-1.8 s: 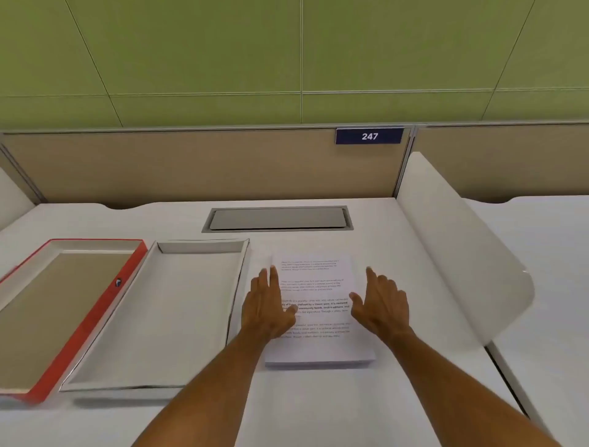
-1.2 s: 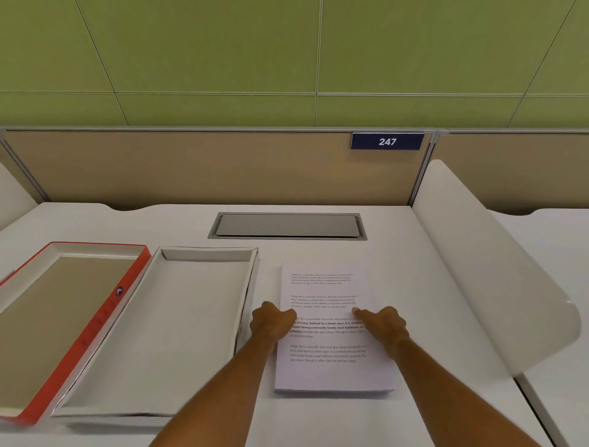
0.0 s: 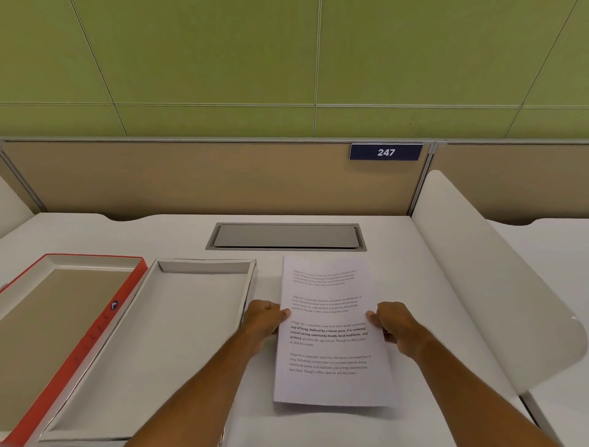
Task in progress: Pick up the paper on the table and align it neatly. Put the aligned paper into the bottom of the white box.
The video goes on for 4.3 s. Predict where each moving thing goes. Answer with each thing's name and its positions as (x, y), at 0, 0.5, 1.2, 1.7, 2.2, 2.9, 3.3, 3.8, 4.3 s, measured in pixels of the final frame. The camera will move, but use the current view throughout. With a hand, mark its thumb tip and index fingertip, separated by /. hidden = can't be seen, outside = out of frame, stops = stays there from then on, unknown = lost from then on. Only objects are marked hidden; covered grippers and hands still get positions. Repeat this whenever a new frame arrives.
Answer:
stack of printed paper: (329, 325) (334, 280) (335, 284) (335, 283) (334, 279) (335, 283) (310, 276) (217, 302) (180, 328)
left hand: (288, 313)/(287, 316) (285, 282)/(281, 277) (287, 210)/(280, 234) (283, 244)/(281, 242) (283, 256)/(280, 247) (286, 273)/(280, 265) (247, 257)/(245, 252) (162, 278)/(162, 277) (142, 306)/(136, 303)
right hand: (370, 316)/(371, 318) (382, 291)/(379, 280) (389, 214)/(387, 237) (407, 240)/(383, 246) (385, 261)/(382, 250) (384, 283)/(382, 277) (364, 261)/(358, 260) (271, 276)/(271, 286) (222, 305)/(227, 311)

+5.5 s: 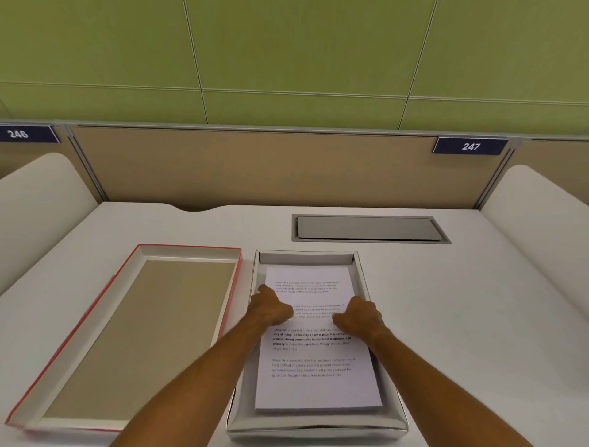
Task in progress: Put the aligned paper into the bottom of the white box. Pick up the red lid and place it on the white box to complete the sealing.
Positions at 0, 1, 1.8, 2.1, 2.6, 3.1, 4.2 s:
red box lid: (152, 327) (152, 327) (152, 327) (152, 327) (152, 327) (152, 327) (156, 295)
left hand: (293, 315)/(269, 292) (298, 401)/(274, 331) (248, 288)/(262, 331) (277, 302)/(275, 317) (293, 343)/(252, 291) (250, 369)/(203, 314) (165, 298)/(162, 303)
right hand: (334, 317)/(344, 314) (342, 407)/(349, 331) (360, 299)/(344, 321) (343, 306)/(340, 326) (302, 340)/(329, 288) (257, 380)/(285, 302) (215, 331)/(257, 283)

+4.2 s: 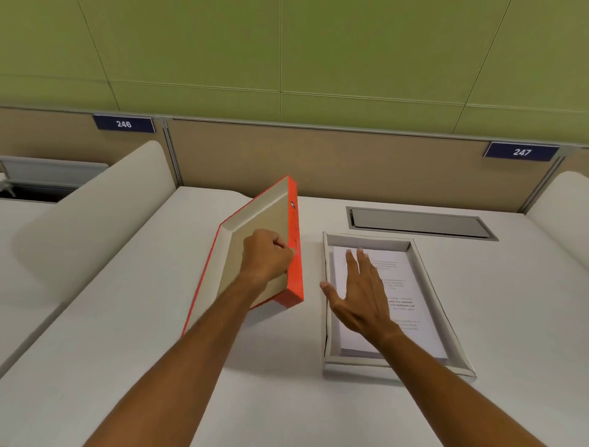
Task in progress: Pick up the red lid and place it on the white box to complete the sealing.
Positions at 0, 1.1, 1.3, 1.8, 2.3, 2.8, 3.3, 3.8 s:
red box lid: (250, 258) (355, 263) (372, 275) (383, 287) (381, 294) (379, 298) stops
left hand: (287, 249)/(287, 252) (289, 248)/(300, 252) (314, 263)/(314, 274) (325, 291)/(324, 299) (326, 297)/(325, 305) (327, 285)/(321, 287) (327, 286)/(319, 289) (341, 281)/(321, 275)
right hand: (322, 279)/(348, 248) (422, 278)/(406, 284) (440, 283)/(428, 292) (448, 285)/(441, 298) (446, 295)/(439, 309) (442, 286)/(440, 295) (440, 287)/(438, 295) (435, 283)/(439, 284)

